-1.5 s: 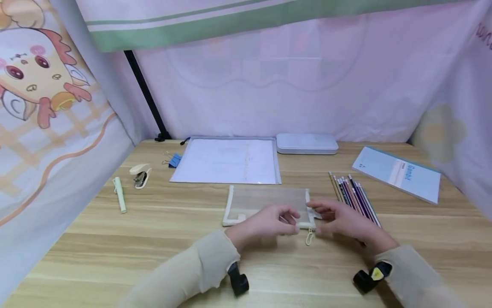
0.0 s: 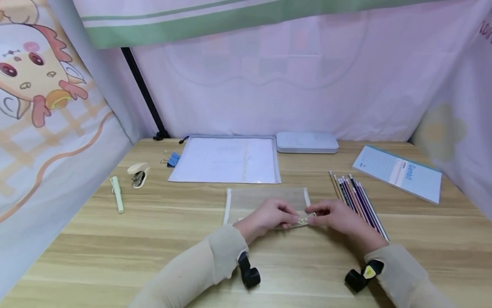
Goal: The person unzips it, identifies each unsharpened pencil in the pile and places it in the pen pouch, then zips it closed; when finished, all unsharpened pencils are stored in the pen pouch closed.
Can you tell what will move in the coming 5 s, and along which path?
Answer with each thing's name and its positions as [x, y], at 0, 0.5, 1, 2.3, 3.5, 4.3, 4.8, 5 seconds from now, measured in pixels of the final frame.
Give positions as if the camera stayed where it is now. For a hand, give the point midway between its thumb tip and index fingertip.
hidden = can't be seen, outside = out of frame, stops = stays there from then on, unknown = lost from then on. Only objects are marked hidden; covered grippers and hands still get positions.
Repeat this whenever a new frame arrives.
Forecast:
translucent mesh pen pouch: [266, 201] [269, 206] [269, 204] [271, 206] [265, 209] [260, 210] stops
left hand: [294, 220] [255, 220] [215, 220] [258, 208] [256, 218] [253, 208] stops
right hand: [302, 214] [302, 215] [303, 215] [303, 215] [359, 193] [358, 206] [348, 205] [345, 203]

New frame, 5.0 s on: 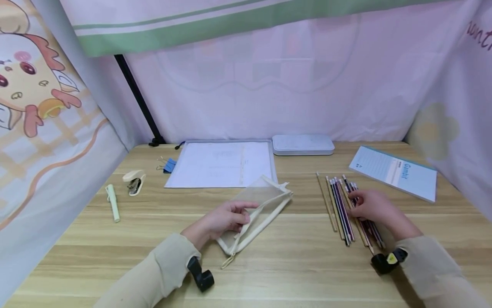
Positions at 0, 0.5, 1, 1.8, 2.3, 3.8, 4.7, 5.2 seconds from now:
tan unsharpened pencil: [351, 205] [350, 201] [321, 202] [270, 203] hidden hidden hidden hidden
pink unsharpened pencil: [345, 210] [345, 210] [345, 210] [345, 210] [345, 210] [319, 199] [273, 212] hidden
left hand: [251, 213] [252, 213] [254, 212] [258, 206] [254, 204] [254, 205] [264, 203] [258, 201]

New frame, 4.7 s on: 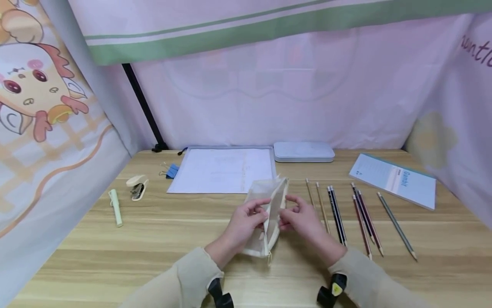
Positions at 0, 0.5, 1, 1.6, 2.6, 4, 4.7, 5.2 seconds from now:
dark striped unsharpened pencil: [338, 216] [338, 216] [340, 219] [348, 218] [283, 213] hidden hidden hidden
gold unsharpened pencil: [324, 211] [324, 211] [324, 211] [324, 211] [324, 211] [327, 213] [312, 207] [280, 210]
dark striped sharpened pencil: [335, 217] [335, 217] [337, 222] [346, 221] [343, 204] stops
right hand: [279, 203] [327, 200] [331, 211] [339, 207] [279, 202] [319, 209] [309, 200] [276, 213]

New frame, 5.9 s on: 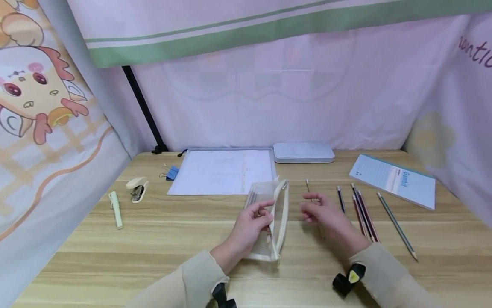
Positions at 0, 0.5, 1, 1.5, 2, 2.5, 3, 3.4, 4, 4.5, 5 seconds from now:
translucent mesh pen pouch: [268, 219] [268, 219] [268, 219] [268, 219] [266, 218] [268, 215] [270, 212] [267, 213] [266, 206] [271, 204] [286, 206]
gold unsharpened pencil: [309, 188] [316, 207] [317, 209] [302, 203] [278, 206] hidden hidden hidden hidden hidden hidden
right hand: [298, 200] [310, 204] [312, 209] [298, 203] [273, 217] [285, 217] [278, 243] [281, 239] [277, 227] [284, 222] [295, 215]

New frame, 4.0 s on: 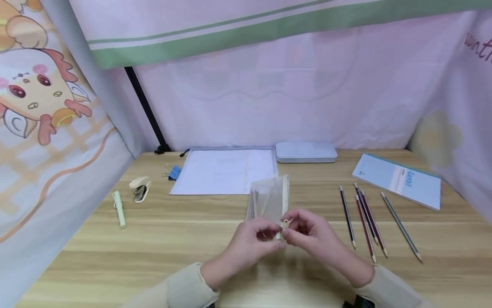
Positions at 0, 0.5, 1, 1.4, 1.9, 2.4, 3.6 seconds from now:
translucent mesh pen pouch: [268, 206] [273, 204] [288, 207] [297, 211] [294, 213] [289, 210] [275, 211]
left hand: [281, 239] [282, 238] [280, 238] [269, 233] [254, 225] [240, 216] [229, 216]
right hand: [279, 227] [286, 222] [298, 216] [306, 213] [324, 203] [334, 200] [315, 216]

